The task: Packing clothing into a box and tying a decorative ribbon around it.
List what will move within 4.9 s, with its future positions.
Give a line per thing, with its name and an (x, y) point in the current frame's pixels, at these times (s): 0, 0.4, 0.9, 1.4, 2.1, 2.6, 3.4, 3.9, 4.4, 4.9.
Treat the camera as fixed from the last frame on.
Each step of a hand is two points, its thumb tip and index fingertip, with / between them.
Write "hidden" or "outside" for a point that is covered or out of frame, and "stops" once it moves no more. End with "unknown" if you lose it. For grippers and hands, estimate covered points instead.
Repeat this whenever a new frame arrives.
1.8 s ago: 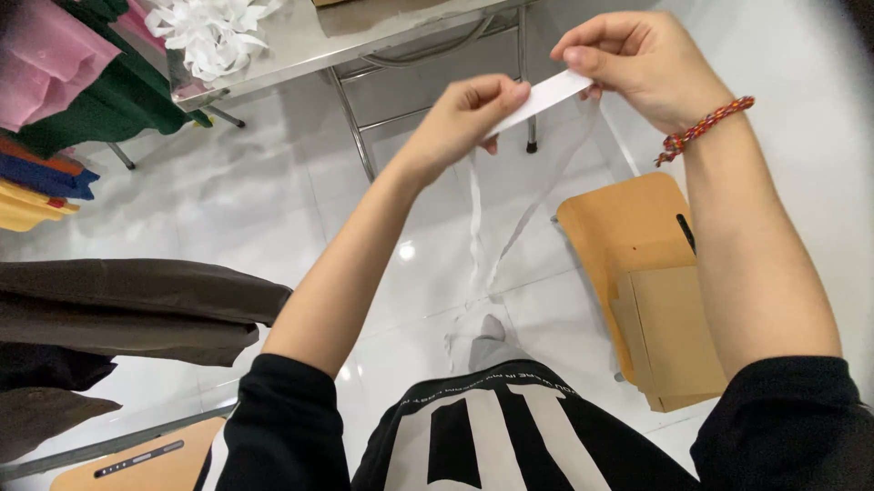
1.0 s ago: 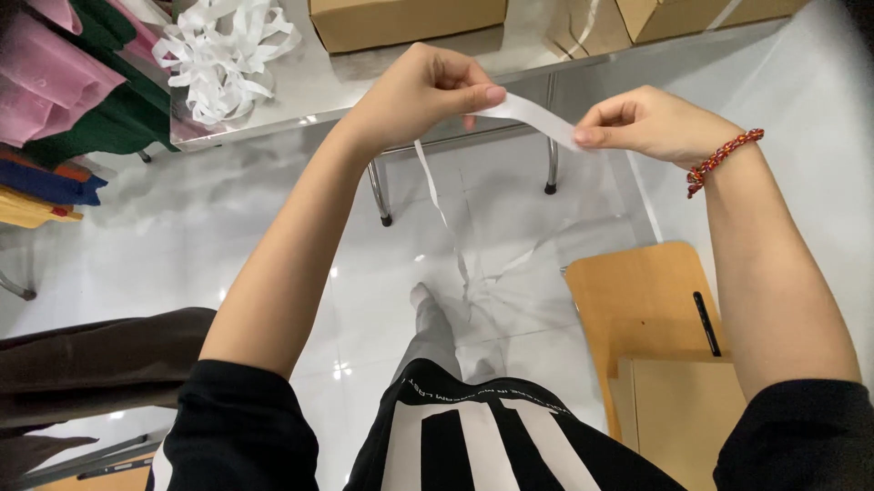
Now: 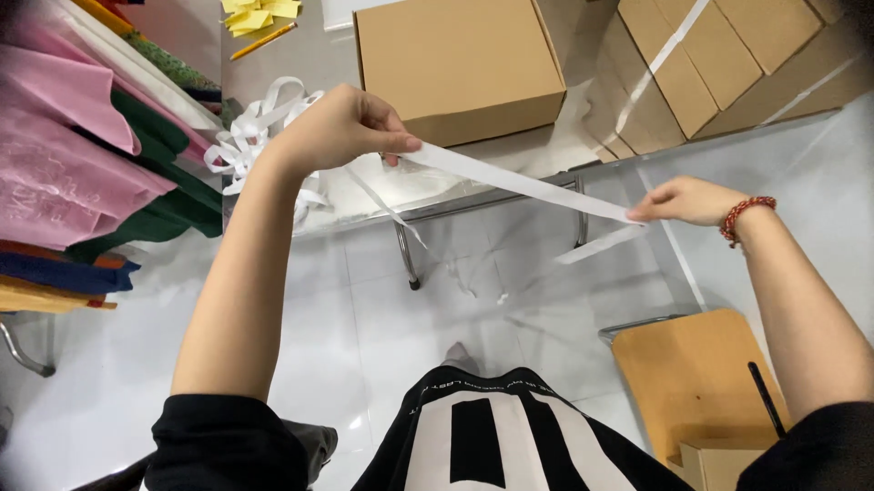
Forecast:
long white ribbon: (519, 183) (581, 265) (602, 348) (597, 306) (488, 131) (467, 73) (457, 64) (463, 72) (577, 71) (573, 52)
flat brown cardboard box: (459, 68) (459, 68) (459, 68) (459, 68) (459, 68) (459, 68) outside outside outside outside
left hand: (420, 147)/(400, 158) (580, 266)/(580, 261) (557, 363)/(548, 364) (506, 319)/(495, 320) (368, 138)/(359, 150) (355, 88)/(352, 99) (356, 75)/(364, 82) (359, 95)/(367, 103) (337, 74)/(330, 77) (335, 82)/(328, 75)
right hand: (626, 213)/(633, 226) (607, 222)/(570, 228) (638, 326)/(644, 340) (683, 290)/(694, 306) (602, 120)/(609, 135) (572, 51)/(578, 63) (553, 48)/(552, 59) (558, 44)/(553, 58) (578, 53)/(578, 51) (582, 42)/(592, 44)

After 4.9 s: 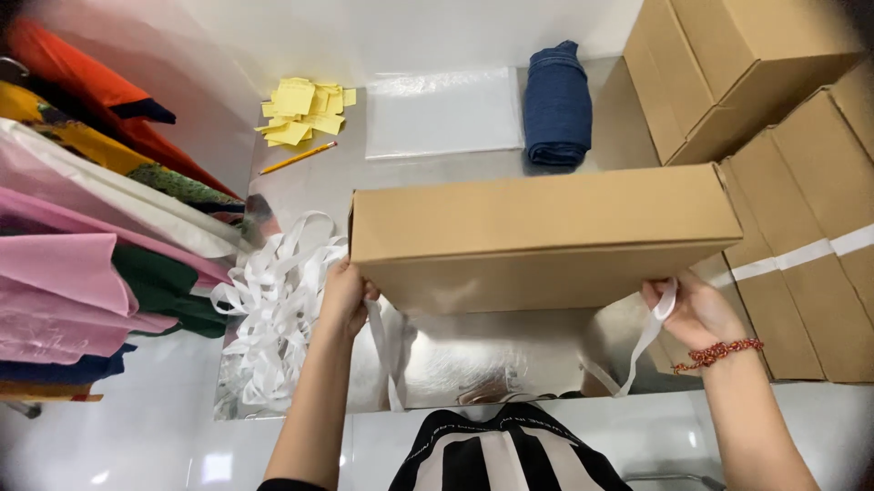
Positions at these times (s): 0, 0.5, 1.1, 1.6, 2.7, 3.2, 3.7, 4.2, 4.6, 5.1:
long white ribbon: (661, 308) (630, 318) (517, 318) (527, 312) (494, 336) (511, 328) (520, 332) (510, 323) (500, 329) (510, 327)
left hand: (368, 271)/(361, 269) (385, 306)/(390, 301) (521, 321)/(515, 313) (524, 322)/(521, 317) (502, 316)/(504, 305) (496, 317)/(504, 311) (507, 334)/(498, 351) (522, 334)/(517, 330) (490, 355)/(486, 357) (579, 70)/(597, 99)
right hand: (666, 266)/(679, 275) (639, 298)/(639, 297) (518, 320)/(521, 317) (543, 313)/(540, 320) (514, 352)/(499, 353) (574, 358)/(559, 364) (556, 333)/(555, 342) (510, 311)/(509, 307) (506, 321)/(516, 331) (515, 319)/(523, 335)

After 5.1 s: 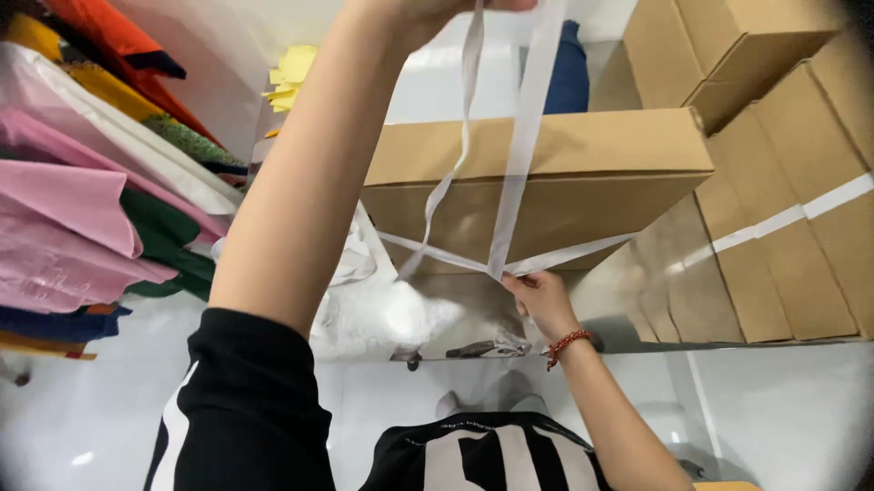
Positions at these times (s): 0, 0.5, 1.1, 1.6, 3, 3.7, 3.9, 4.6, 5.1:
long white ribbon: (497, 266) (494, 258) (506, 264) (511, 237) stops
left hand: outside/(577, 20) (516, 12)/(510, 43) (526, 241)/(503, 256) (533, 161)/(509, 153) (528, 141)/(526, 116) (377, 211)/(357, 190) (386, 219)/(361, 197) (352, 190)/(367, 176) (359, 195)/(374, 181)
right hand: (503, 277)/(511, 293) (500, 272)/(507, 280) (509, 279)/(510, 285) (515, 274)/(507, 273) (515, 270)/(515, 272) (518, 274)/(519, 264) (523, 274)/(525, 263) (675, 207)/(670, 198) (663, 204)/(659, 201)

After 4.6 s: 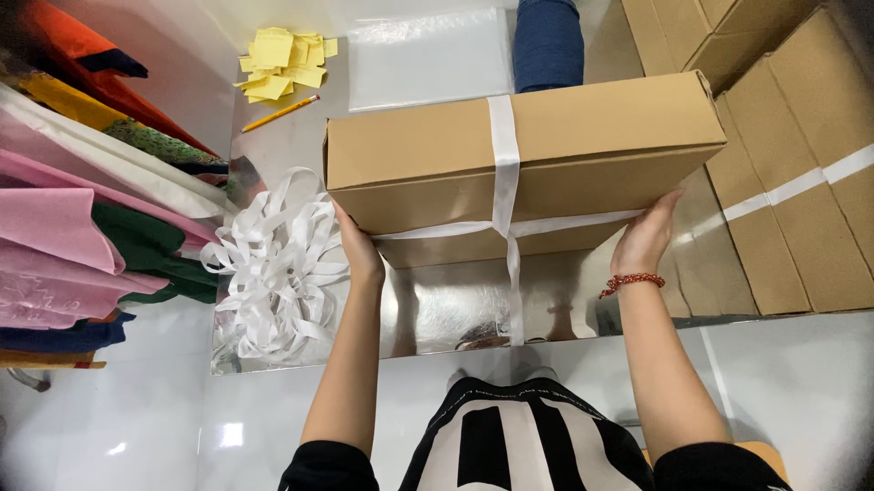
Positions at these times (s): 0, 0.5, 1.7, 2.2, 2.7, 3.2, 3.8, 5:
long white ribbon: (504, 228) (504, 228) (507, 231) (501, 228) (493, 230) (460, 238) (463, 214) (505, 225)
flat brown cardboard box: (519, 166) (520, 161) (523, 164) (525, 169) (523, 178) (509, 157) (497, 307) (501, 229)
left hand: (332, 192)/(348, 173) (340, 197)/(357, 178) (528, 145)/(517, 92) (543, 184)/(515, 97) (523, 204)/(518, 108) (443, 208)/(447, 66) (446, 358)/(483, 294) (508, 323)/(514, 297)
right hand: (681, 185)/(675, 172) (668, 183)/(664, 177) (495, 261)/(487, 274) (485, 247)/(477, 256) (480, 260)/(473, 266) (526, 234)/(525, 242) (555, 36)/(524, 36) (520, 398)/(505, 404)

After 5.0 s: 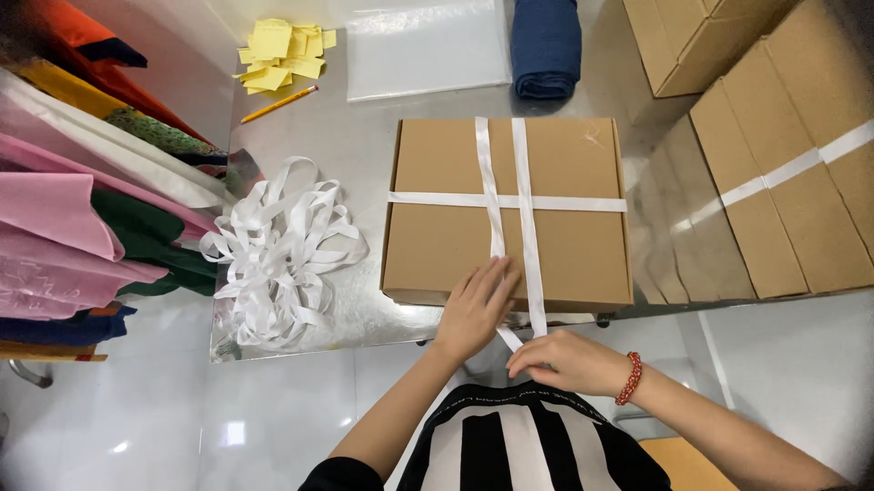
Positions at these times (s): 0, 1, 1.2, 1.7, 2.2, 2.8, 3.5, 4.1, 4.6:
long white ribbon: (511, 202) (506, 191) (509, 194) (498, 200) (494, 198) (489, 194) (494, 192) (496, 188) (500, 187)
left hand: (514, 298)/(520, 272) (508, 276)/(492, 262) (499, 280)/(488, 267) (483, 233)/(484, 221) (491, 241)/(493, 218) (484, 189)/(472, 163) (506, 136)/(493, 132) (504, 118)/(474, 105) (539, 223)/(521, 213)
right hand: (528, 371)/(512, 377) (500, 140)/(492, 135) (496, 148)/(491, 150) (513, 279)/(495, 267) (513, 272)/(497, 260) (503, 237)/(493, 230) (504, 73)/(508, 91) (478, 92)/(483, 91) (519, 113)/(529, 106)

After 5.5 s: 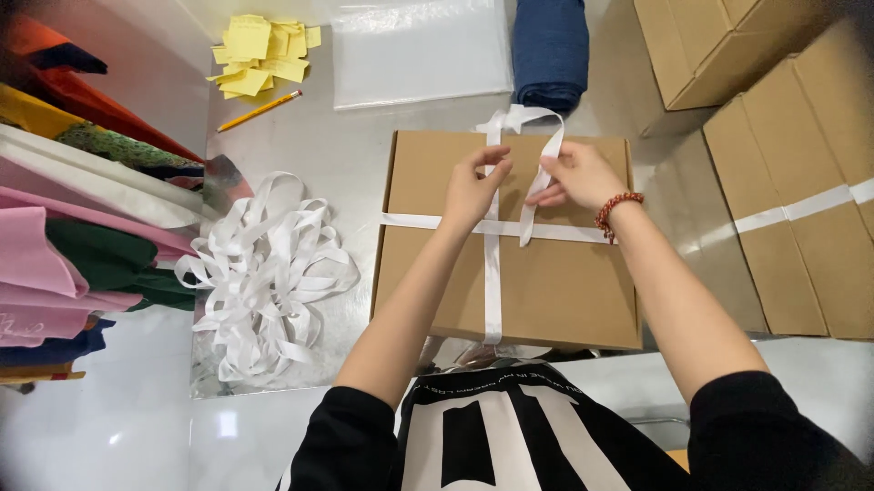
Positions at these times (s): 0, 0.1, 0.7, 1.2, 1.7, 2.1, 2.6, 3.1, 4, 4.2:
long white ribbon: (494, 226) (493, 226) (505, 223) (511, 225) (506, 227) (511, 227) (512, 222) (502, 236) stops
left hand: (510, 162)/(508, 148) (496, 174)/(495, 166) (504, 223)/(505, 215) (499, 231)/(504, 225) (492, 231)/(498, 220) (504, 246)/(501, 237) (506, 243)/(503, 242) (475, 268)/(489, 261) (494, 300)/(478, 272) (490, 284)/(478, 263)
right hand: (539, 160)/(537, 161) (536, 135)/(536, 136) (523, 145)/(521, 147) (515, 200)/(512, 182) (514, 202)/(507, 193) (513, 207)/(506, 204) (509, 205)/(501, 196) (507, 294)/(500, 296) (516, 383)/(504, 375) (545, 318)/(534, 308)

